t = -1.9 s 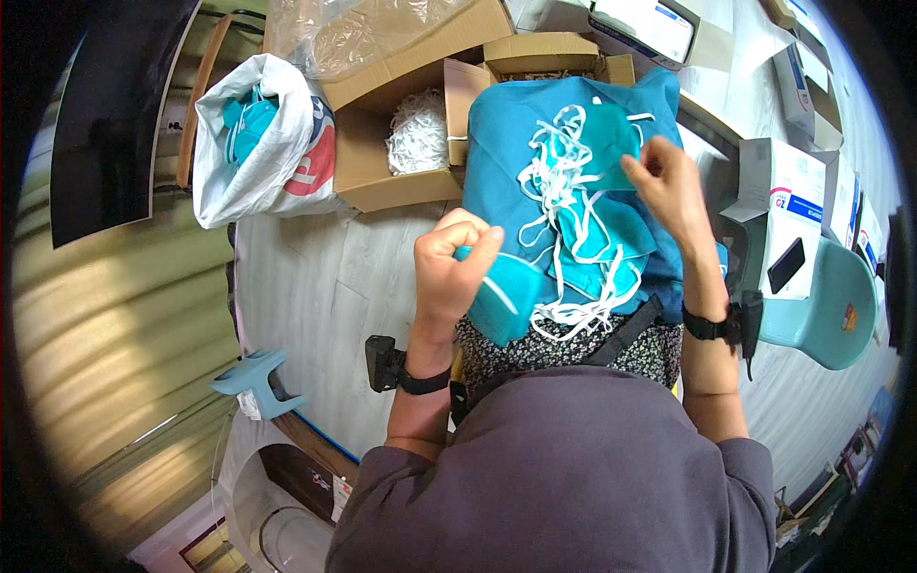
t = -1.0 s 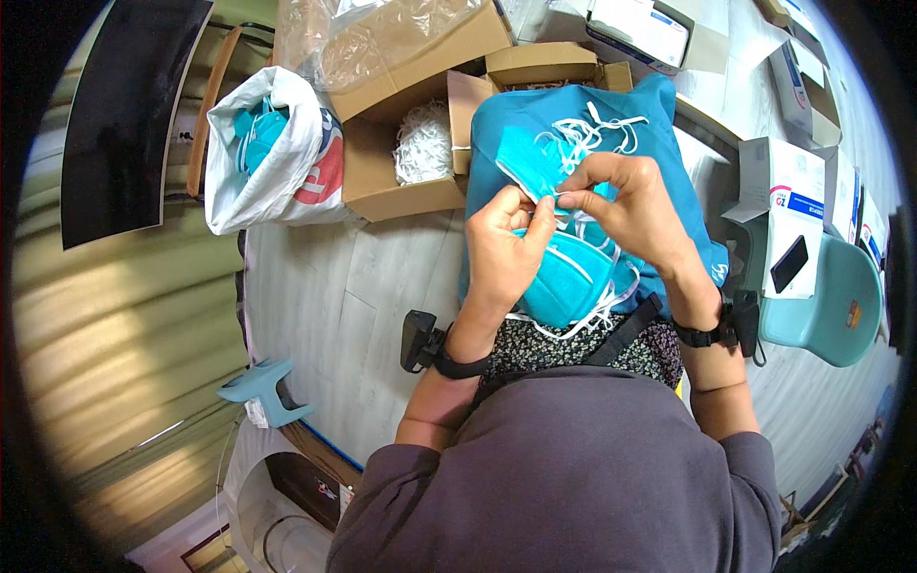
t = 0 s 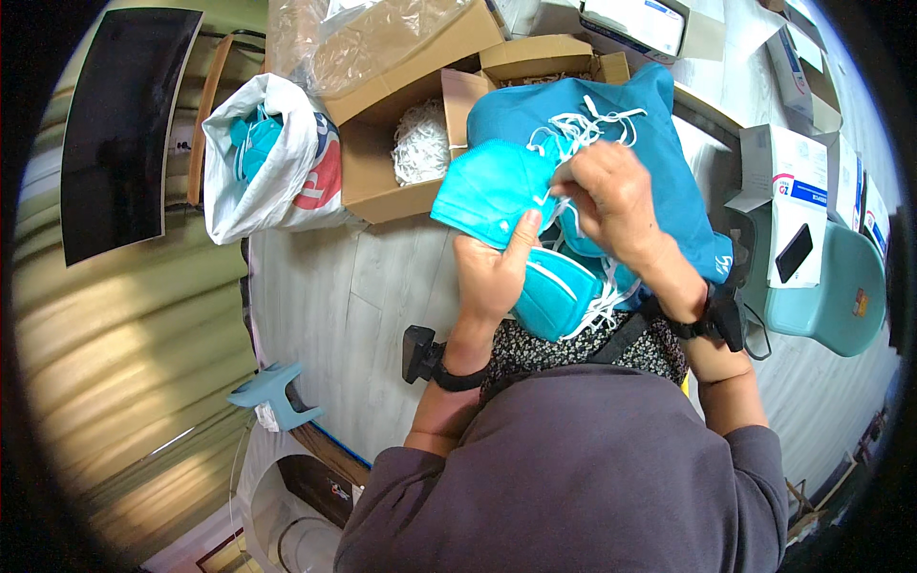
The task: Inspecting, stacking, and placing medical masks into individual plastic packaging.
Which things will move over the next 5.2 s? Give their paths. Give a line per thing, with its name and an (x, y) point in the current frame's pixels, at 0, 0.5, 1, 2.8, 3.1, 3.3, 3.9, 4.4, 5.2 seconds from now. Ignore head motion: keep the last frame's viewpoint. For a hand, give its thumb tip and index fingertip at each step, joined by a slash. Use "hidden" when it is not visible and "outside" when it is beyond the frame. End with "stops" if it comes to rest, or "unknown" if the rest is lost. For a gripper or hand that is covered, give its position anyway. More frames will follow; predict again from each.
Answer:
stack of teal masks: (553, 295) (480, 345) (536, 304) (471, 309) (547, 324) (559, 320) (567, 292) (459, 318) (540, 317)
teal folded mask: (494, 192) (539, 200) (532, 185) hidden hidden hidden hidden hidden hidden
teal folded mask: (579, 229) (579, 229) (579, 229) (581, 241) (569, 215) (562, 214) (537, 173) (530, 201) (519, 190)
left hand: (533, 214)/(531, 208) (507, 245)/(546, 250) (517, 219)/(518, 212) (464, 245)/(469, 268) (578, 244)/(561, 250) (574, 236)/(569, 238) (535, 211)/(533, 202) (487, 226)/(487, 249) (536, 229)/(540, 235)
right hand: (567, 179)/(569, 177) (561, 180)/(549, 168) (552, 184)/(555, 160) (570, 238)/(592, 228) (570, 207)/(587, 209) (565, 209)/(576, 211) (551, 228)/(575, 227) (597, 170)/(591, 142) (534, 223)/(546, 204)

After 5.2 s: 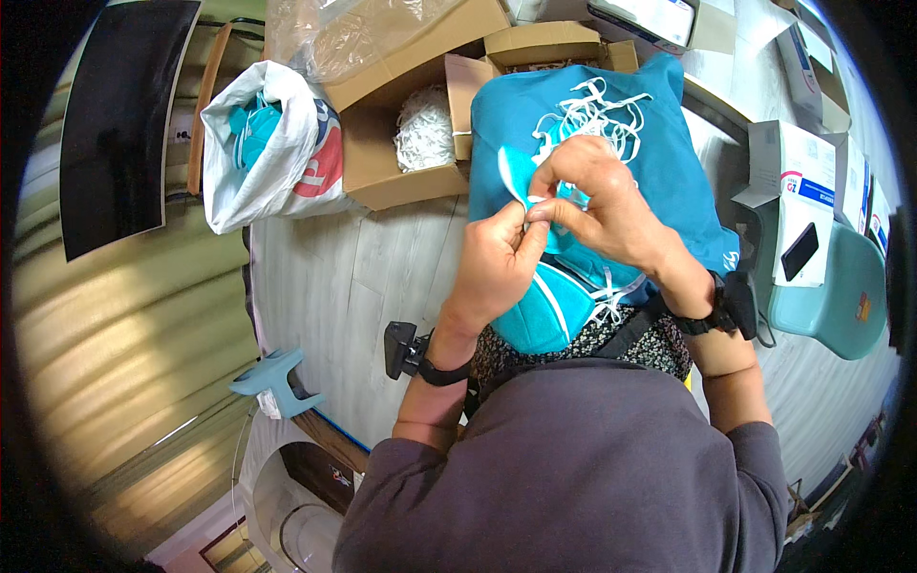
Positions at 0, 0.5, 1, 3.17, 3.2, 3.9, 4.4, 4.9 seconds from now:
stack of teal masks: (545, 311) (518, 321) (524, 324) (539, 295) (541, 288) (537, 325) (506, 314) (547, 299)
teal folded mask: (524, 179) (520, 201) (517, 204) hidden hidden hidden hidden hidden
teal folded mask: (602, 265) (602, 265) (602, 265) (513, 182) (511, 173) (499, 206) (576, 184) (547, 183)
left hand: (542, 220)/(545, 226) (508, 225)/(518, 222) (506, 226)/(514, 223) (503, 202)/(510, 187) (501, 197)/(507, 181) (529, 229)/(530, 210) (527, 237)/(521, 227) (534, 213)/(519, 240)
right hand: (540, 214)/(553, 195) (621, 128)/(622, 122) (614, 149)/(604, 139) (619, 153)/(626, 145) (606, 160)/(616, 147) (625, 134)/(626, 119) (587, 159)/(577, 153) (553, 206)/(562, 193)

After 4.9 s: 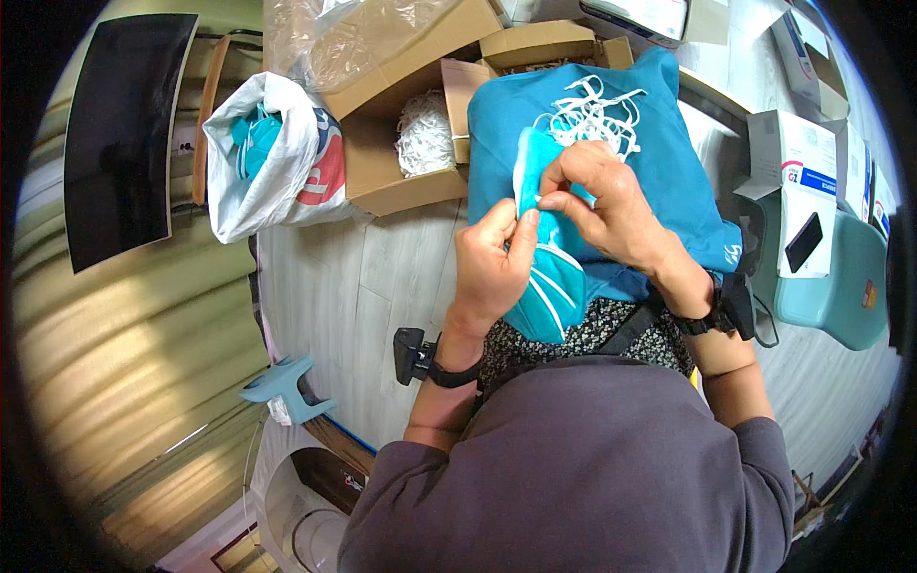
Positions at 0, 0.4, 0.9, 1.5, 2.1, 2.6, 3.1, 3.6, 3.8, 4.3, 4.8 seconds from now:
stack of teal masks: (547, 298) (508, 293) (553, 287) (555, 333) (485, 302) (524, 309) (529, 299) (544, 331) (546, 328) (517, 327) (499, 322)
teal folded mask: (542, 183) (491, 163) (489, 201) (545, 231) (484, 224) hidden hidden hidden hidden hidden hidden
teal folded mask: hidden hidden (572, 163) (572, 163) (572, 163) (586, 174) (566, 203) (574, 230) (575, 241) (544, 240) (511, 219)
left hand: (532, 213)/(518, 241) (460, 205)/(476, 208) (510, 216)/(502, 208) (530, 255)/(536, 234) (459, 241)/(451, 229) (536, 221)/(535, 212) (556, 241)/(544, 220) (582, 243)/(564, 251) (563, 234)/(553, 256) (536, 237)/(526, 256) (483, 234)/(496, 241)
right hand: (550, 206)/(557, 192) (593, 168)/(577, 124) (557, 206)/(577, 187) (644, 125)/(645, 132) (587, 191)/(586, 177) (640, 155)/(632, 161) (609, 184)/(590, 155) (596, 228)/(594, 217) (614, 231)/(603, 224) (591, 203)/(570, 182) (654, 171)/(652, 158)

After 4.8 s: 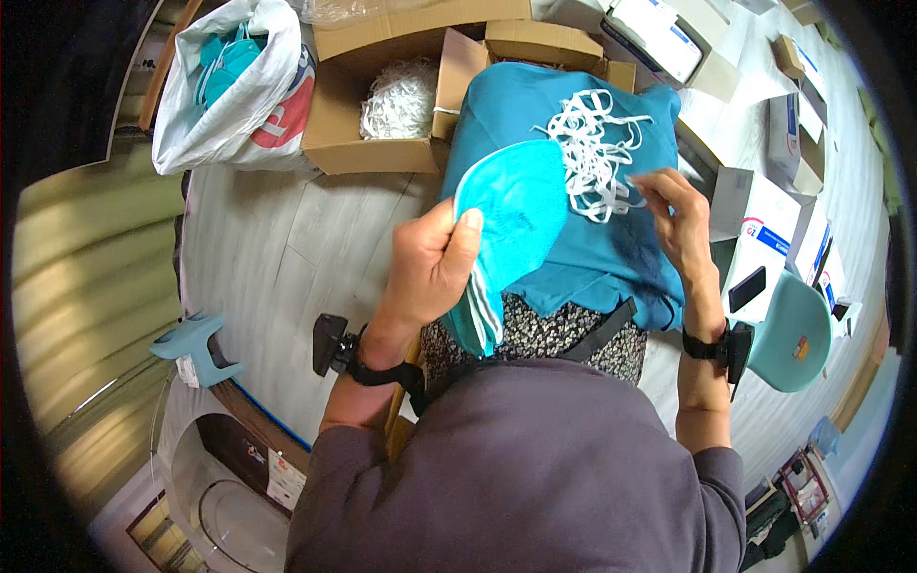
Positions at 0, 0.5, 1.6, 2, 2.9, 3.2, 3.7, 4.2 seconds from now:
stack of teal masks: (474, 315) (462, 321) (465, 325) (477, 325) (473, 202) (542, 136) (210, 68) (225, 80)
teal folded mask: (512, 208) (545, 216) (528, 237) (532, 272) hidden hidden hidden hidden
left hand: (475, 217)/(482, 227) (489, 202)/(504, 250) (510, 235)/(495, 270) (530, 240)/(539, 242) (411, 139)/(461, 154) (497, 132)/(493, 117) (177, 86)/(222, 83) (576, 209)/(596, 106)
right hand: (641, 194)/(642, 182) (592, 247)/(579, 216) (574, 185)/(571, 159) (562, 219)/(556, 213) (490, 238)/(491, 178) (544, 147)/(555, 111) (616, 118)/(603, 109) (615, 193)/(645, 124)

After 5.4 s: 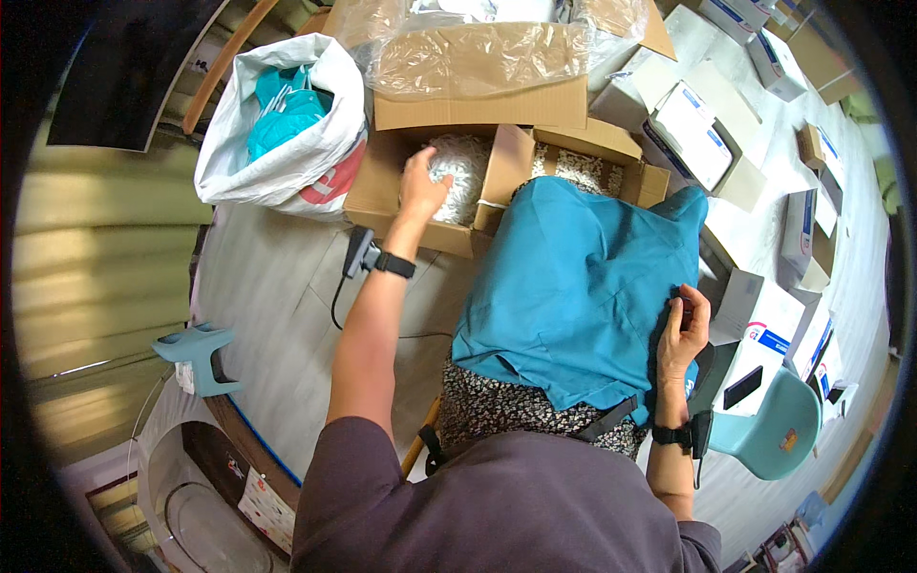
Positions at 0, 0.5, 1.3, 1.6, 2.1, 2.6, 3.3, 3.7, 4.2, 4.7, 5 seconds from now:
stack of white mask packets: hidden (685, 123) (685, 123) (685, 128) (688, 130) (732, 189) (580, 345) (576, 347) (595, 327) stops
white and blue mask packet: hidden hidden hidden hidden hidden hidden (571, 342) (568, 356) (589, 371) (616, 378) (626, 396)
left hand: (451, 178)/(430, 149) (506, 280)/(498, 257) (668, 373)/(682, 348) (670, 374)/(680, 352) (671, 370)/(681, 355) (695, 221)/(670, 165) (585, 341)/(614, 286) (595, 340)/(612, 316) (601, 369)/(601, 360) (632, 441)/(642, 433) (620, 423)/(605, 414)
right hand: (677, 302)/(684, 289) (662, 340)/(687, 312) (712, 167)/(706, 170) (702, 140)/(701, 151) (695, 126)/(699, 134) (733, 225)/(726, 202) (623, 337)/(633, 325) (632, 302)/(631, 305) (615, 360)/(622, 365) (633, 330)/(638, 348) (663, 324)/(664, 340)

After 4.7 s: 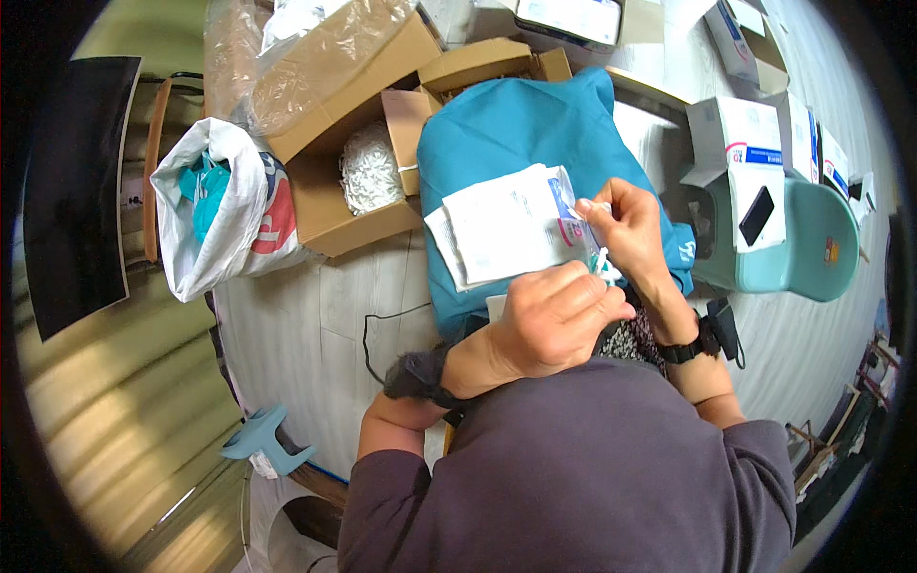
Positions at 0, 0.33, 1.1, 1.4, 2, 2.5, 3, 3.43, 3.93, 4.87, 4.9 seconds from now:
white and blue mask packet: (576, 258) (598, 271) (556, 261) (552, 277) (578, 309) (572, 301) (581, 298) (601, 324) (587, 310) (643, 307) (642, 310)
teal folded mask: hidden (578, 270) (392, 304) (473, 269) (471, 274) (499, 324) (419, 327) (405, 247) (480, 259) (504, 367) (494, 363)
white and blue mask packet: (509, 222) (509, 222) (509, 222) (509, 222) (579, 229) (587, 224) (582, 231) (624, 242) (616, 270) (615, 278) (614, 280)
teal folded mask: hidden hidden hidden hidden hidden (539, 243) (480, 287) (413, 241) (484, 256) (507, 364) (496, 360)
white and blue mask packet: hidden hidden hidden hidden (504, 204) (504, 204) (504, 204) (504, 204) (536, 227) (574, 266) (573, 263)
left hand: (621, 315)/(622, 301) (582, 299)/(558, 296) (328, 245)/(355, 234) (521, 197)/(509, 151) (592, 259)/(582, 258) (546, 276)/(527, 258) (390, 245)/(384, 233) (416, 171)/(403, 182) (526, 208)/(516, 186) (534, 308)/(529, 300) (527, 299)/(523, 288)
right hand: (579, 204)/(596, 218) (612, 183)/(624, 198) (573, 183)/(570, 179) (577, 196)/(570, 180) (559, 161)/(562, 177) (583, 148)/(584, 170) (602, 163)/(607, 176) (607, 217)/(599, 225) (567, 220)/(574, 179) (599, 177)/(608, 191) (598, 178)/(607, 191)

